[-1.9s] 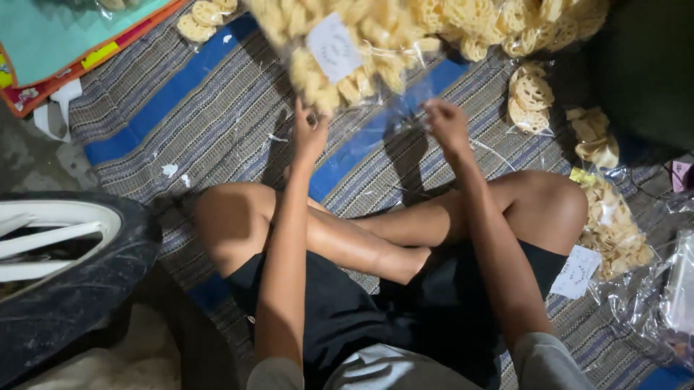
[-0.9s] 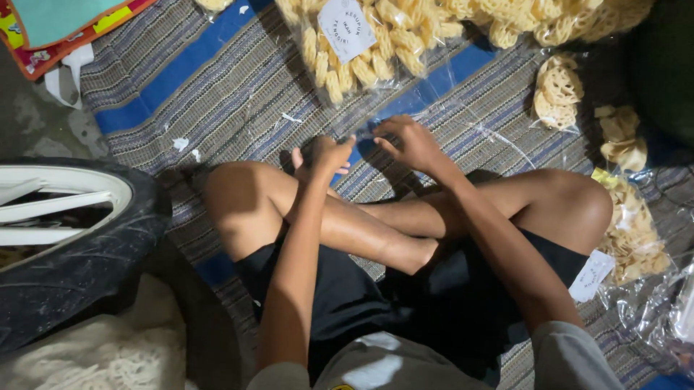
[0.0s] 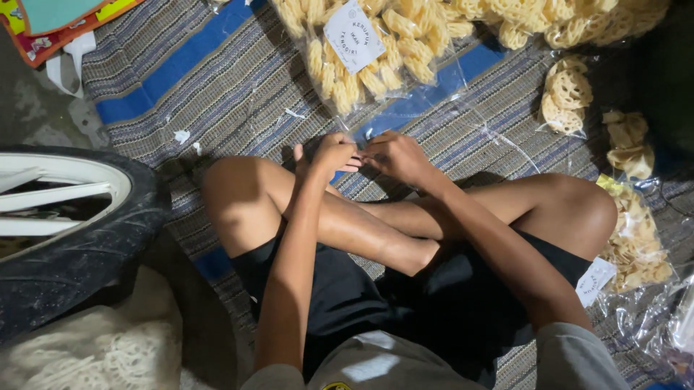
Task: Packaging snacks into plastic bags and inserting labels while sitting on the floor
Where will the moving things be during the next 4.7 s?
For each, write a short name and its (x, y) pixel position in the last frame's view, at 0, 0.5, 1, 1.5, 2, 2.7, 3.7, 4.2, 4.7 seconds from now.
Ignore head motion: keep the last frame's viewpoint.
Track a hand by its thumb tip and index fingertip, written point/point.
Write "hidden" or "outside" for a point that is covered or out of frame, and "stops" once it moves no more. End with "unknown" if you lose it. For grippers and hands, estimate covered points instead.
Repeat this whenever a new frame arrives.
large labelled bag of crackers: (369, 43) (370, 46) (369, 46) (369, 48) (361, 46) (365, 49) (359, 56) (361, 50) (362, 48)
left hand: (356, 150)/(358, 146) (361, 149)/(359, 148) (361, 153)/(361, 152) (359, 154)/(360, 152) (351, 160)/(355, 160) (347, 145)/(354, 150) (351, 154)/(353, 165) (350, 151)/(350, 156) (347, 150)/(350, 155)
right hand: (367, 162)/(368, 161) (366, 163)/(367, 160) (370, 163)/(371, 158) (374, 166)/(375, 162) (465, 145)/(463, 138) unknown

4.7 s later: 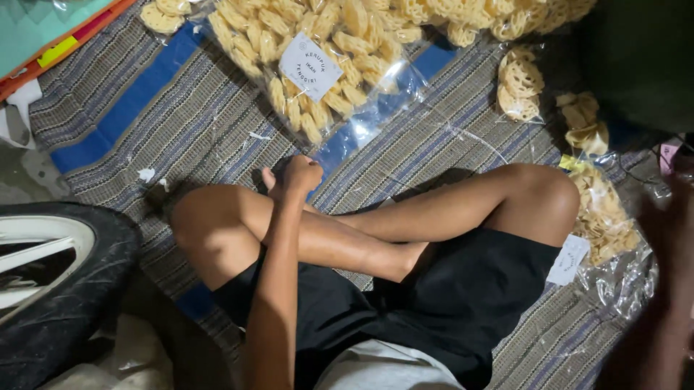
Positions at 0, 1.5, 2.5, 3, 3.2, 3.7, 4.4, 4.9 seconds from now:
large labelled bag of crackers: (314, 65) (317, 65) (314, 67) (314, 67) (315, 67) (313, 69) (306, 67) (312, 93)
left hand: (315, 167)/(319, 171) (311, 160)/(316, 163) (312, 161)/(316, 162) (310, 161)/(314, 164) (311, 161)/(314, 165) (311, 161)/(315, 164) (299, 158)/(303, 165) (207, 142)/(213, 127)
right hand: (615, 162)/(621, 151) (437, 94)/(430, 83) (422, 80)/(420, 75) (417, 83)/(419, 78) (422, 85)/(424, 92) (415, 85)/(411, 79) (410, 84)/(412, 76) (453, 48)/(442, 46)

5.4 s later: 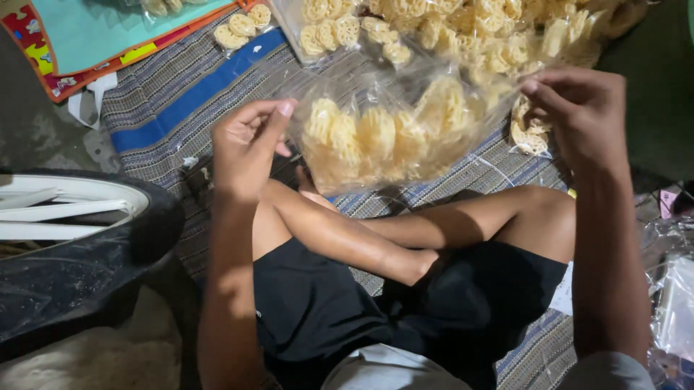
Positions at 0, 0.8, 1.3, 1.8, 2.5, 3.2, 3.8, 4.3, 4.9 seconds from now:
large labelled bag of crackers: (390, 135) (415, 115) (417, 111) (415, 108) (408, 130) (406, 152) (425, 61) (386, 105) (383, 108)
left hand: (289, 107)/(292, 108) (324, 79)/(318, 42) (325, 64)/(320, 105) (280, 47)/(322, 47) (324, 55)/(345, 61) (299, 74)/(323, 99) outside (296, 122)/(309, 123) (304, 122)/(313, 130)
right hand: (523, 87)/(528, 89) (553, 59)/(560, 59) (531, 68)/(524, 58) (563, 47)/(546, 63) (545, 56)/(525, 67) (538, 93)/(521, 101) outside/(586, 2) (463, 105)/(453, 120) (472, 113)/(463, 113)

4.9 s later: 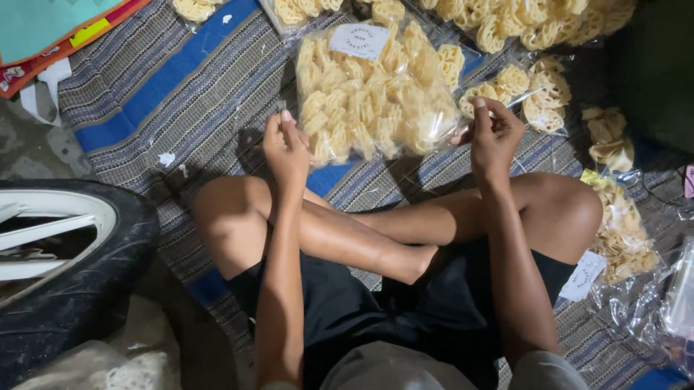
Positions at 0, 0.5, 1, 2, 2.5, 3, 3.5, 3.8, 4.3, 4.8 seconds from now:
left hand: (283, 115)/(295, 123) (289, 119)/(302, 127) (297, 128)/(309, 140) (300, 130)/(303, 138) (402, 166)/(402, 132) (363, 120)/(337, 91) (374, 136)/(307, 104) (370, 136)/(311, 109) (339, 119)/(316, 111) (355, 131)/(323, 127)
right hand: (480, 99)/(469, 98) (474, 102)/(463, 105) (454, 110)/(446, 114) (444, 134)/(445, 134) (413, 125)/(448, 103) (402, 121)/(446, 107) (387, 136)/(448, 107) (395, 126)/(446, 111) (426, 115)/(439, 107) (428, 121)/(446, 118)

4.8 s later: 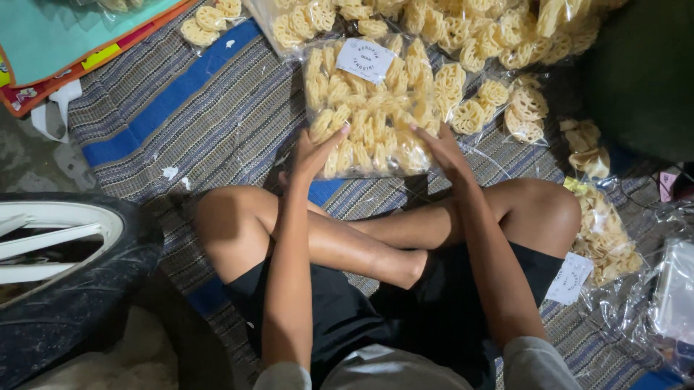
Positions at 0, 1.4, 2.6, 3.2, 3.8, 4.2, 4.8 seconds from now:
large labelled bag of crackers: (369, 106) (166, 100) stops
left hand: (347, 132)/(317, 132) (190, 123)/(136, 97) (368, 127)/(355, 97) (377, 95)/(368, 64) (369, 112)/(365, 86) (364, 161)/(366, 137) (319, 89)/(315, 98)
right hand: (413, 124)/(431, 123) (378, 144)/(388, 143) (376, 143)/(389, 100) (376, 117)/(387, 77) (371, 113)/(382, 86) (364, 162)/(369, 135) (355, 148)/(370, 120)

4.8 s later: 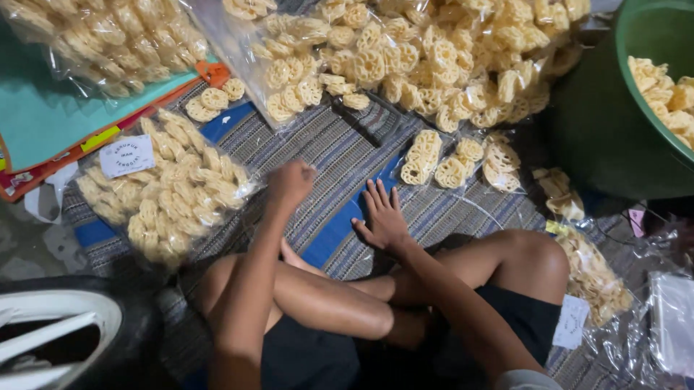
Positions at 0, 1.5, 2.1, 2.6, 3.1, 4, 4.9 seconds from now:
empty clear plastic bag: (244, 54) (249, 48) (249, 42) (245, 44) (254, 42) (250, 43) (273, 84)
left hand: (312, 166)/(308, 174) (271, 124)/(271, 117) (273, 130)/(273, 121) (274, 126)/(274, 121) (271, 121)/(268, 116) (231, 85)/(228, 80) outside

